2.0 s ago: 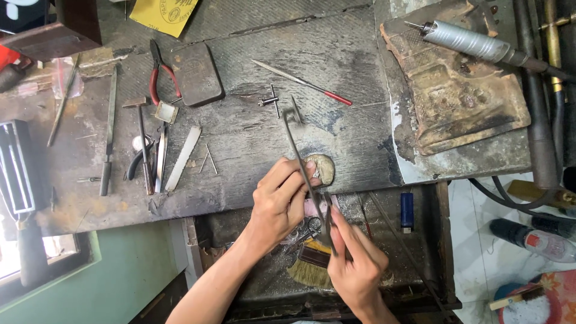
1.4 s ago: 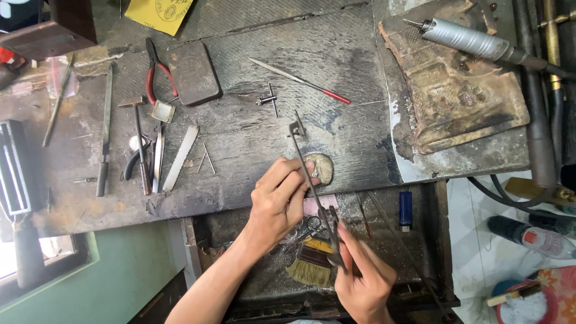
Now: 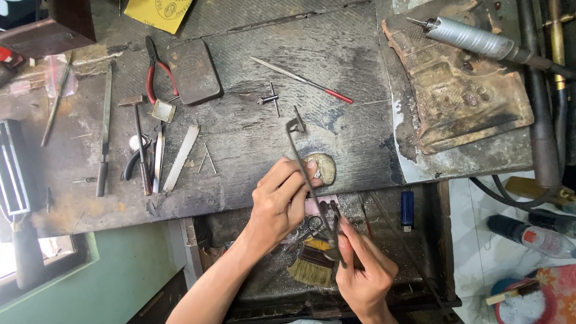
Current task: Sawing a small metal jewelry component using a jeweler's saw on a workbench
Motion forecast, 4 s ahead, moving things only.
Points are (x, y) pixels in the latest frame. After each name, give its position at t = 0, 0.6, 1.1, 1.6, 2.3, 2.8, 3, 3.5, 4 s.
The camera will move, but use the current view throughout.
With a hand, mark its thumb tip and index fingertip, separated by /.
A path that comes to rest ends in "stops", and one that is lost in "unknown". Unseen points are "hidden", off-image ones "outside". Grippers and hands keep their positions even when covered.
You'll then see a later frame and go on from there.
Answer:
jeweler's saw: (311, 189) (344, 179) (357, 184) (360, 168) (358, 173) (364, 177) (379, 176) (384, 176) (364, 177)
right hand: (342, 236)/(345, 221) (340, 236)/(338, 221) (342, 245)/(341, 226) (340, 234)/(335, 212) (338, 239)/(334, 215) (338, 242)/(335, 220) (349, 241)/(350, 223) (353, 244)/(375, 215) (348, 248)/(365, 214)

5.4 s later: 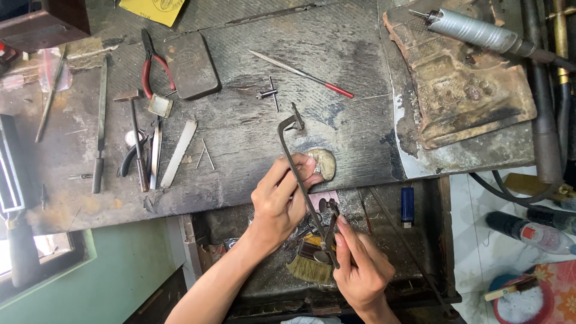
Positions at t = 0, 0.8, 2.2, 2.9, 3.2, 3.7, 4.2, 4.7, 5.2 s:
jeweler's saw: (301, 187) (283, 175) (302, 187) (298, 172) (296, 171) (334, 174) (339, 166) (365, 174) (363, 160)
right hand: (339, 236)/(341, 221) (333, 218)/(333, 203) (340, 233)/(342, 217) (336, 220)/(337, 205) (335, 219)/(336, 205) (341, 230)/(342, 213) (340, 228)/(337, 215) (342, 234)/(335, 216) (342, 228)/(337, 208)

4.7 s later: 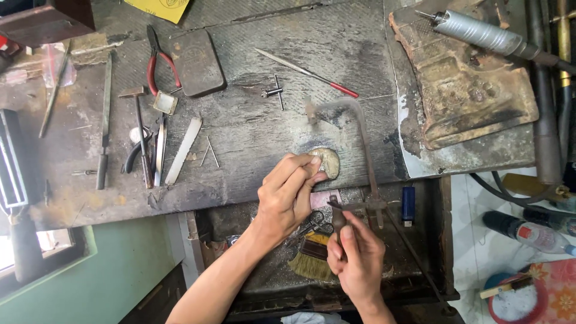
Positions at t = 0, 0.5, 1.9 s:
jeweler's saw: (369, 173) (367, 159) (401, 167)
right hand: (346, 232)/(339, 214) (346, 226)/(340, 206) (367, 237)/(382, 198)

